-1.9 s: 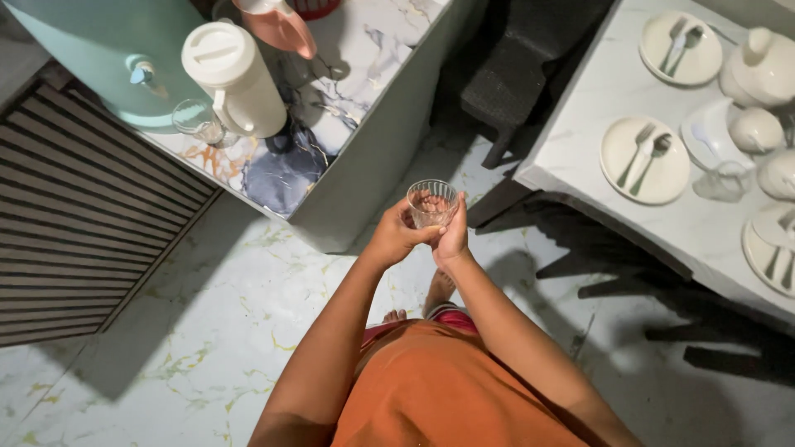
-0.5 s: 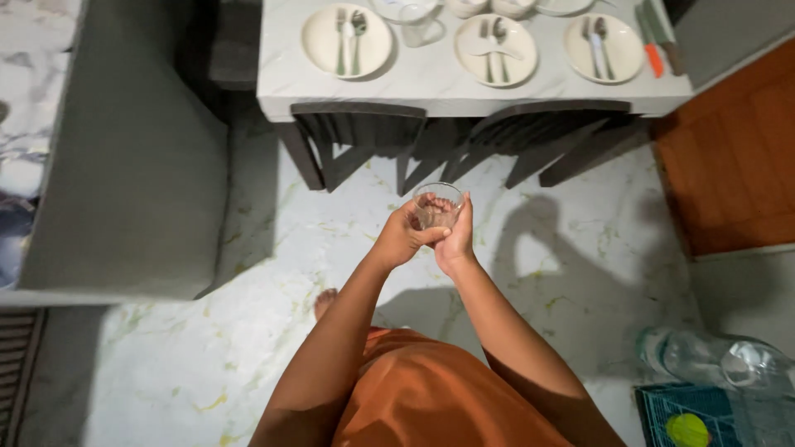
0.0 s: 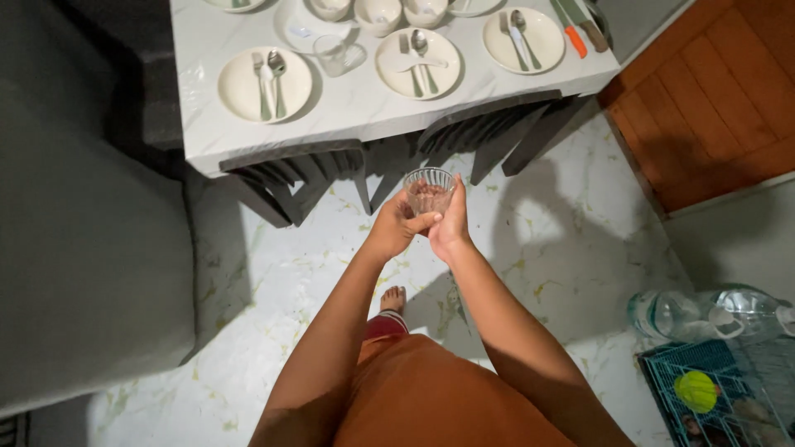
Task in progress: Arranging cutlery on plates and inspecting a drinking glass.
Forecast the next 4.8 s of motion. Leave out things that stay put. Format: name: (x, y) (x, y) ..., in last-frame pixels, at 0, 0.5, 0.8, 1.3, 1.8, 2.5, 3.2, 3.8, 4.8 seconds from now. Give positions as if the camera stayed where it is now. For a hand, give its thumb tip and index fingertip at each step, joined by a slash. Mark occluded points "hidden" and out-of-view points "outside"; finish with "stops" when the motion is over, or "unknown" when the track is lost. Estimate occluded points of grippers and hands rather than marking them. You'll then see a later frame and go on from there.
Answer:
clear ribbed drinking glass: (429, 192) (449, 151) (468, 142) (537, 132) (578, 127) (556, 95) (558, 61) (586, 29) (557, 7)
left hand: (437, 217)/(428, 183) (455, 174)/(450, 151) (475, 163)/(471, 145) (545, 152)/(529, 129) (591, 145)/(570, 124) (568, 112)/(554, 93) (570, 74)/(553, 59) (599, 45)/(574, 35) (575, 14)/(547, 8)
right hand: (460, 177)/(421, 184) (479, 143)/(439, 148) (495, 136)/(456, 141) (561, 121)/(519, 131) (600, 115)/(558, 126) (579, 90)/(538, 100) (580, 55)/(540, 67) (605, 20)/(567, 37) (573, 1)/(539, 18)

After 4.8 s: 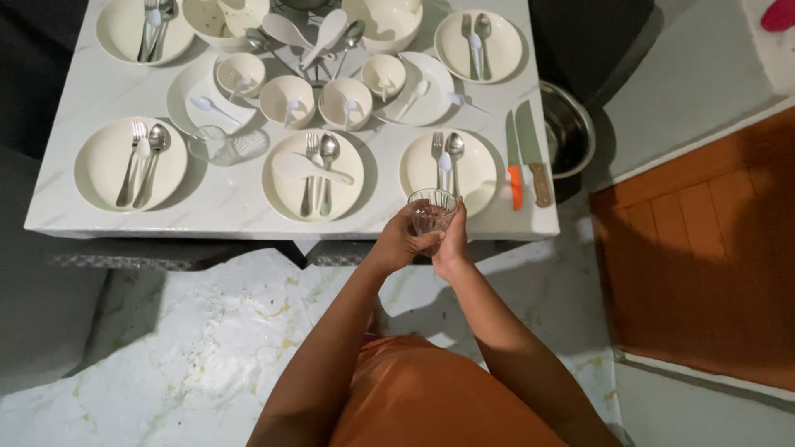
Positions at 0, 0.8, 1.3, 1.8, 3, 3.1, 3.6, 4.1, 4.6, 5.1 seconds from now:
clear ribbed drinking glass: (431, 212) (378, 153) (380, 133) (390, 123) (388, 120) (389, 120) (384, 113) stops
left hand: (441, 234)/(427, 202) (390, 169)/(364, 144) (380, 163)/(363, 129) (382, 154)/(369, 123) (389, 139)/(372, 117) (388, 140)/(367, 121) (372, 149)/(358, 139) (369, 179)/(366, 171) (374, 202)/(373, 191) (392, 238)/(385, 229)
right hand: (462, 200)/(423, 206) (403, 159)/(400, 158) (395, 146)/(398, 133) (396, 141)/(406, 116) (395, 139)/(405, 112) (397, 139)/(407, 112) (394, 147)/(410, 120) (386, 180)/(398, 171) (387, 202)/(392, 201) (395, 234)/(402, 233)

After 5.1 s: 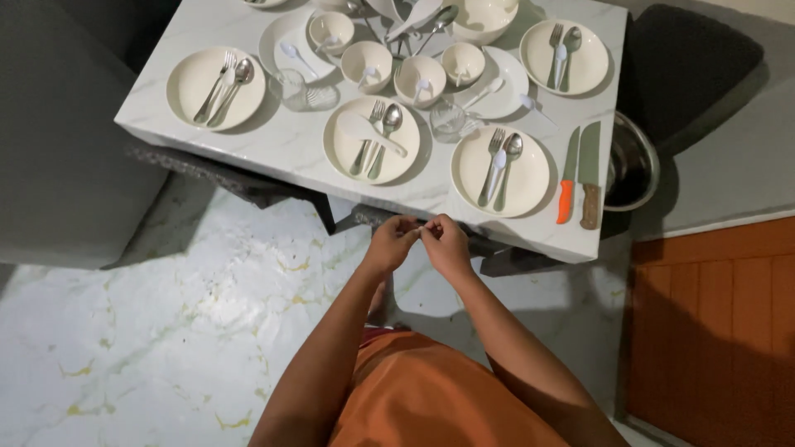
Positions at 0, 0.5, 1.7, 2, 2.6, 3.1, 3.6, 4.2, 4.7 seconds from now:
left hand: (418, 231)/(414, 221) (377, 251)/(371, 239) (139, 313)/(141, 302) (116, 309)/(117, 299) (69, 261)/(71, 255) (37, 207)/(39, 205) (7, 183)/(12, 182) outside outside
right hand: (422, 229)/(429, 229) (388, 245)/(396, 245) (144, 293)/(156, 290) (121, 293)/(134, 289) (72, 244)/(84, 239) (41, 194)/(54, 191) (21, 171)/(34, 168) outside outside

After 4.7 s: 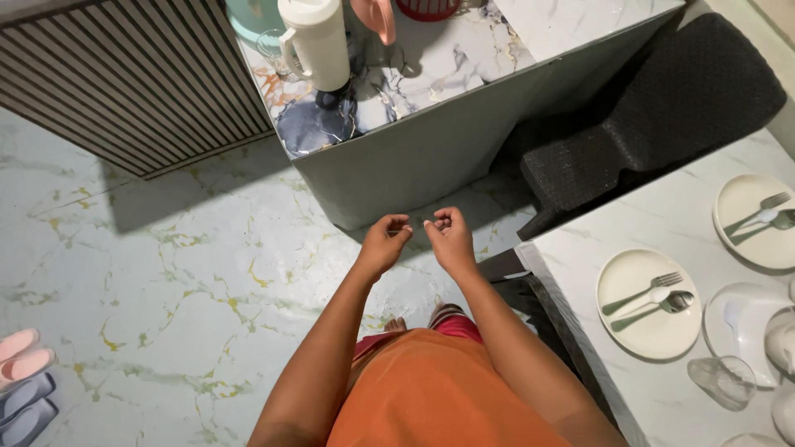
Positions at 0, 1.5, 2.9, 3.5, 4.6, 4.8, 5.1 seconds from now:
left hand: (409, 230)/(406, 219) (437, 49)/(433, 43) outside outside outside outside outside
right hand: (425, 222)/(435, 216) (446, 45)/(450, 49) outside outside outside outside outside

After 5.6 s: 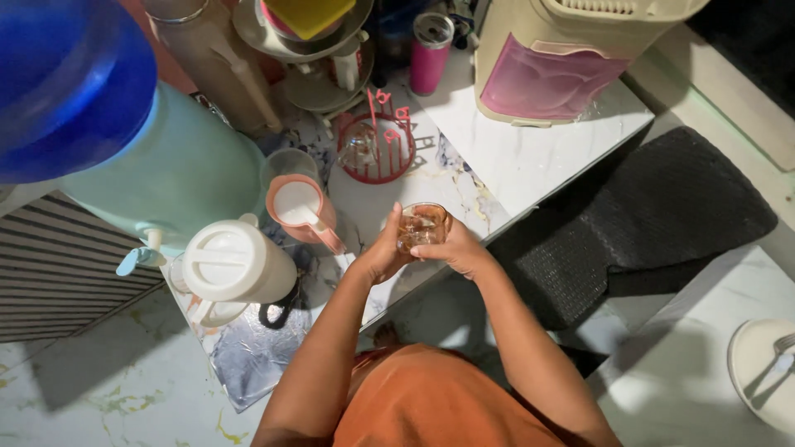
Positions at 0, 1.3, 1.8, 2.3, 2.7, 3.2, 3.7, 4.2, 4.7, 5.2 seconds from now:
amber glass mug with handle: (422, 228) (542, 336) (521, 408) outside outside outside outside outside outside outside
left hand: (395, 206)/(428, 223) (506, 335)/(513, 326) (483, 403)/(492, 407) outside outside outside outside outside outside outside
right hand: (415, 252)/(415, 213) (521, 348)/(542, 320) (500, 413)/(524, 380) outside outside outside outside outside outside outside

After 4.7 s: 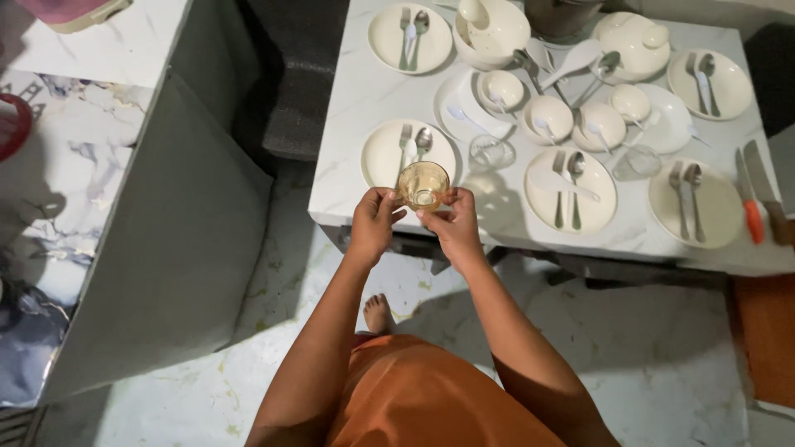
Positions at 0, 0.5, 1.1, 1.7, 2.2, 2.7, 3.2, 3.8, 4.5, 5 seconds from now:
amber glass mug with handle: (422, 186) (402, 155) (408, 121) (409, 94) (411, 91) (411, 89) (410, 86) (407, 78) stops
left hand: (391, 192)/(398, 195) (371, 151)/(378, 157) (383, 111)/(388, 117) (386, 81)/(389, 86) (391, 71)/(390, 76) (390, 68)/(391, 73) (389, 67)/(386, 70) (340, 94)/(342, 104) (244, 174)/(251, 185) (162, 237)/(173, 246)
right hand: (420, 213)/(444, 193) (402, 169)/(421, 149) (406, 122)/(426, 104) (404, 89)/(424, 71) (405, 86)/(426, 69) (404, 85)/(423, 69) (405, 84)/(430, 68) (381, 103)/(395, 91) (293, 166)/(304, 152) (215, 218)/(224, 202)

